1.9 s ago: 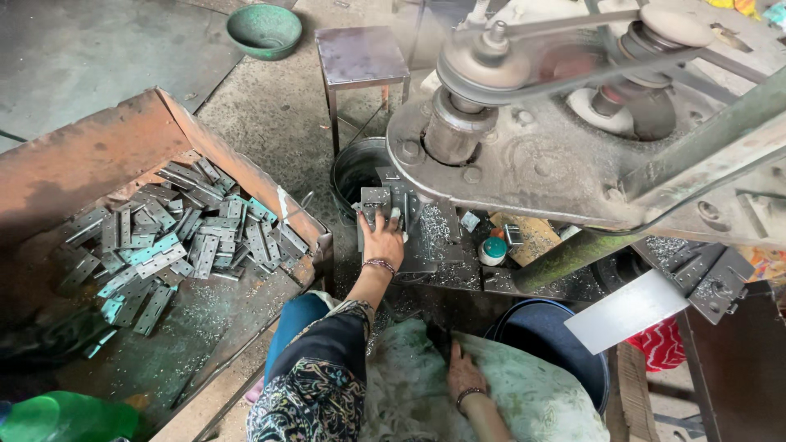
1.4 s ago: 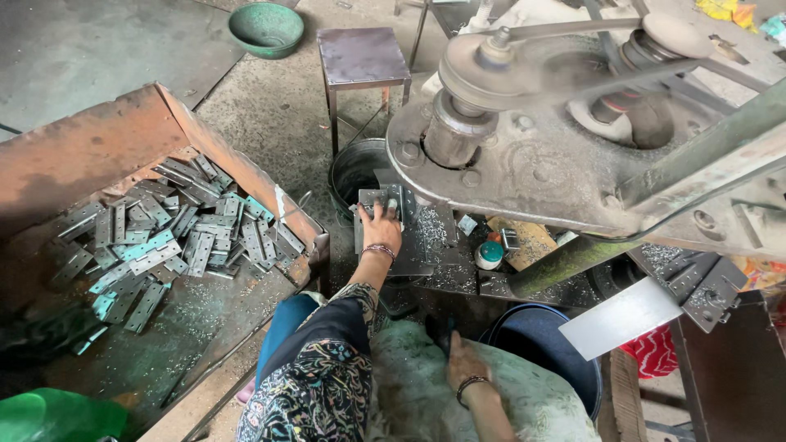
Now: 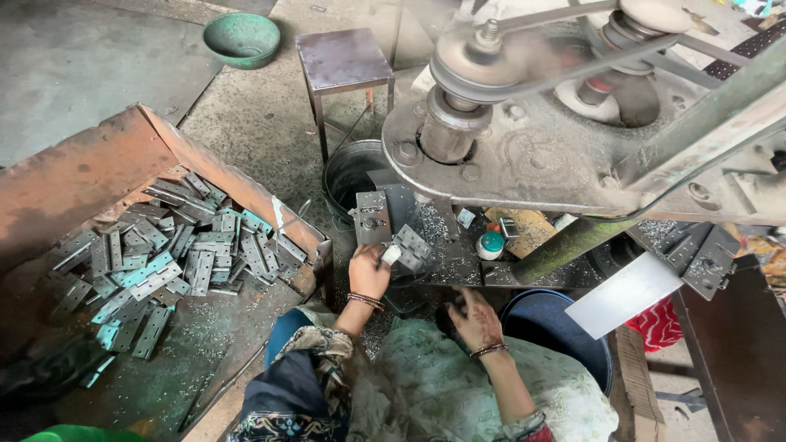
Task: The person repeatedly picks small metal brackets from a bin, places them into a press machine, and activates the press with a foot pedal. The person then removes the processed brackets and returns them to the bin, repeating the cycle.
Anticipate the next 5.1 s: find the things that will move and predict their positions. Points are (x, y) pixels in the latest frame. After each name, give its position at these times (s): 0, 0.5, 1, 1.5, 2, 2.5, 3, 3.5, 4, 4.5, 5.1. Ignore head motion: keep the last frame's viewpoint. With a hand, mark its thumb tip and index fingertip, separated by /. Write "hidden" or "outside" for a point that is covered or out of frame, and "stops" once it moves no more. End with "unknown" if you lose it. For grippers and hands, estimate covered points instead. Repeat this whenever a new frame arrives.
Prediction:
steel hinge with holes: (410, 248) (420, 253) (408, 246) (406, 239) (407, 228) (404, 225) (401, 214) (397, 206) stops
dark wrapped press lever handle: (447, 317) (447, 321) (445, 316) (449, 341) (451, 335) (448, 341) (446, 339) (447, 339) (467, 333) (468, 322) (468, 323)
left hand: (384, 258)/(385, 248) (388, 252)/(381, 231) (411, 270)/(400, 260) (403, 266)/(398, 258) (410, 257)/(399, 240) (402, 255)/(397, 246) (398, 244)/(395, 233) (402, 244)/(398, 234) (346, 243)/(341, 227) (290, 256)/(264, 259) (263, 276)/(232, 276)
right hand: (448, 306)/(455, 286) (439, 271)/(436, 257) (446, 321)/(448, 293) (467, 372)/(470, 344) (467, 371)/(474, 338) (469, 362)/(471, 337) (470, 357)/(469, 331) (464, 364)/(465, 333) (472, 355)/(476, 318) (472, 336)/(473, 300) (470, 336)/(472, 300)

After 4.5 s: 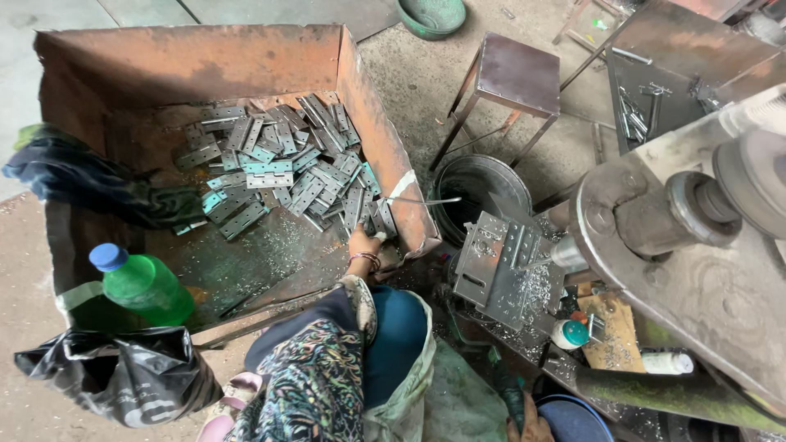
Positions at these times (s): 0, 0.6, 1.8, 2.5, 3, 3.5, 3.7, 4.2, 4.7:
steel hinge with holes: hidden (348, 214) (506, 290) (503, 281) (507, 269) (514, 259) (511, 261) (514, 255) (516, 250)
dark wrapped press lever handle: (510, 393) (508, 393) (504, 390) (481, 395) stops
left hand: (389, 229)/(364, 217) (357, 232)/(332, 216) (490, 306)/(493, 287) (491, 308)/(487, 294) (490, 297)/(489, 286) (498, 284)/(492, 275) (492, 293)/(489, 279) (493, 286)/(493, 273) (496, 279)/(500, 264)
right hand: (505, 408)/(526, 375) (502, 406)/(523, 374) (501, 422)/(523, 391) (479, 425)/(498, 407) (486, 431)/(497, 407) (491, 422)/(503, 396) (489, 421)/(496, 400) (486, 424)/(500, 402) (481, 430)/(501, 402)

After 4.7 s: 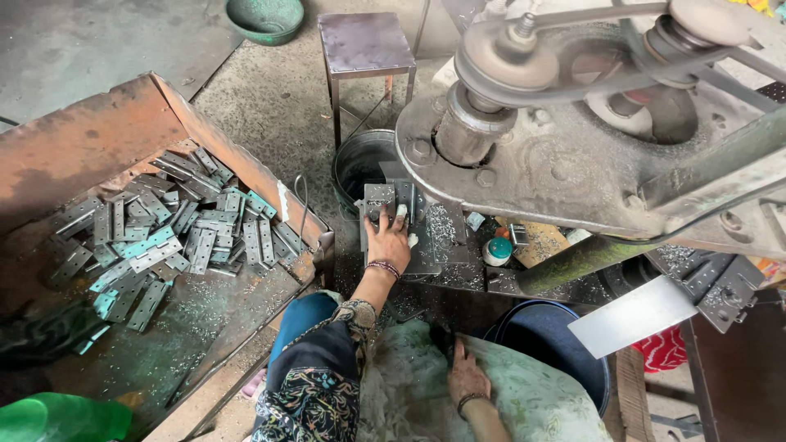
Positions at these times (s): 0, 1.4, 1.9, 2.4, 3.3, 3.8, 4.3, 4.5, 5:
steel hinge with holes: (409, 205) (408, 201) (406, 203) (408, 205) (412, 253) (438, 250) (416, 244) (414, 242) (409, 235)
dark wrapped press lever handle: (443, 340) (444, 340) (449, 334) (439, 341) (448, 332) (442, 319) (438, 317) (437, 317) (439, 339)
left hand: (404, 239)/(403, 224) (404, 237)/(401, 224) (402, 240)/(402, 225) (403, 236)/(403, 221) (404, 281)/(407, 265) (400, 258)/(408, 246) (402, 260)/(402, 237) (411, 270)/(404, 258) (405, 265)/(403, 251)
right hand: (454, 372)/(463, 340) (446, 359)/(462, 343) (449, 356)/(463, 345) (436, 360)/(455, 338) (447, 352)/(464, 337) (452, 283)/(466, 267) (429, 285)/(426, 265) (435, 302)/(441, 277) (444, 359)/(459, 327)

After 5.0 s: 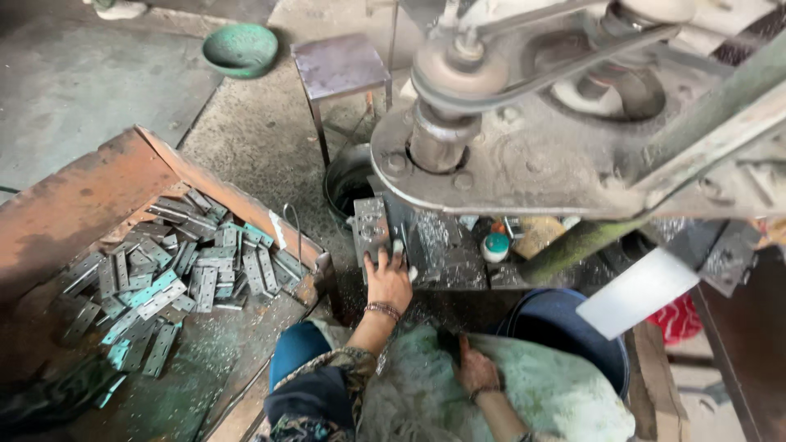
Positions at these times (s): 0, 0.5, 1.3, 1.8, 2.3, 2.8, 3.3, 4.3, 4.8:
steel hinge with holes: (404, 246) (404, 236) (401, 224) (399, 214) (395, 209) stops
steel hinge with holes: hidden hidden hidden hidden hidden (246, 276) (252, 290) (411, 253) (406, 244)
dark wrapped press lever handle: (450, 344) (450, 345) (451, 341) (450, 346) (467, 326) (473, 327) (459, 326) (460, 332) (454, 344)
left hand: (404, 276)/(400, 262) (402, 262)/(398, 251) (402, 268)/(399, 255) (403, 257)/(400, 235) (294, 262)/(283, 246) (249, 276)/(235, 265) (249, 298)/(222, 283) (413, 284)/(406, 268) (407, 272)/(397, 261)
right hand: (457, 363)/(467, 328) (459, 358)/(466, 328) (459, 362)/(464, 327) (456, 363)/(463, 329) (473, 345)/(476, 307) (472, 343)/(465, 314) (466, 342)/(468, 301) (460, 348)/(466, 314) (455, 366)/(466, 330)

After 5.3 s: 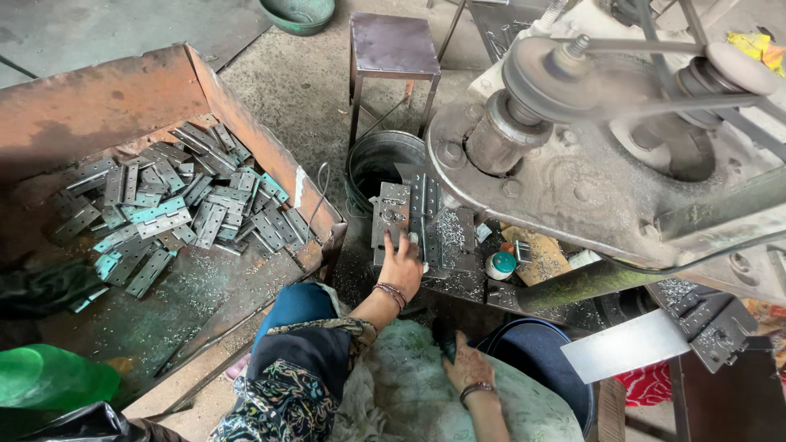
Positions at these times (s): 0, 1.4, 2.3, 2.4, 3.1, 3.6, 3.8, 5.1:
steel hinge with holes: (424, 238) (422, 226) (422, 216) (422, 215) (423, 209) (423, 206) (424, 206) (452, 267)
dark wrapped press lever handle: (446, 340) (438, 348) (436, 347) (438, 346) (440, 343) (435, 347) (436, 347) (446, 324)
left hand: (416, 271)/(408, 263) (413, 257)/(411, 248) (415, 249)/(413, 236) (414, 255)/(413, 239) (414, 240)/(413, 229) (412, 236)/(413, 221) (413, 237)/(415, 218) (419, 262)/(430, 252)
right hand: (440, 362)/(459, 332) (436, 356)/(458, 329) (433, 361)/(451, 334) (435, 359)/(453, 333) (440, 361)/(456, 332) (430, 364)/(451, 335) (432, 362)/(452, 334) (466, 291)/(485, 273)

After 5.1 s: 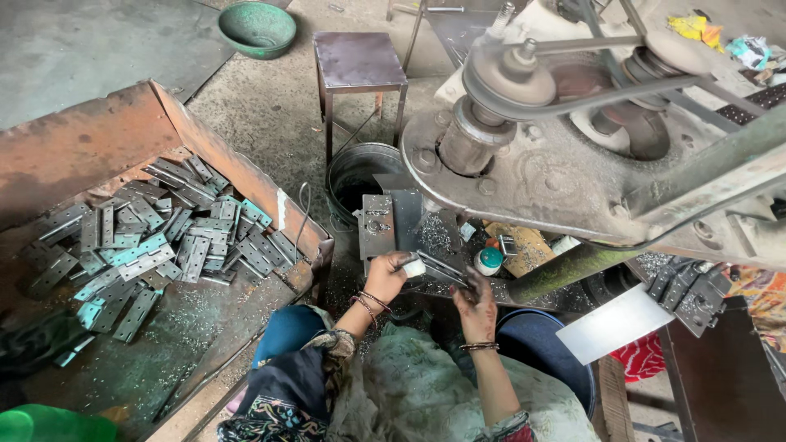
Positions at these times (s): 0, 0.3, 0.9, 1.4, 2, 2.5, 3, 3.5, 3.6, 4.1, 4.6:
steel hinge with holes: (441, 269) (413, 261) (410, 247) (408, 246) (405, 243) (404, 237) (408, 223) (407, 224) (406, 215) (406, 221) (405, 209)
dark wrapped press lever handle: (442, 325) (443, 330) (444, 338) (441, 338) (436, 346) (437, 344) (442, 342) (443, 340) (445, 333) (436, 346) (434, 346)
left hand: (409, 269)/(417, 257) (391, 254)/(392, 233) (406, 269)/(401, 261) (406, 270)/(399, 263) (401, 272)/(398, 261) (403, 264)/(403, 249) (408, 258)/(404, 244) (407, 254)/(404, 240) (406, 248)/(401, 235) (404, 262)/(401, 247) (405, 249)/(404, 232)
right hand: (457, 291)/(473, 271) (432, 287)/(431, 267) (442, 359)/(456, 328) (442, 366)/(454, 328) (440, 366)/(449, 335) (438, 365)/(449, 338) (436, 345)/(449, 315) (438, 351)/(451, 316) (437, 359)/(448, 324) (437, 366)/(450, 335) (435, 366)/(449, 332)

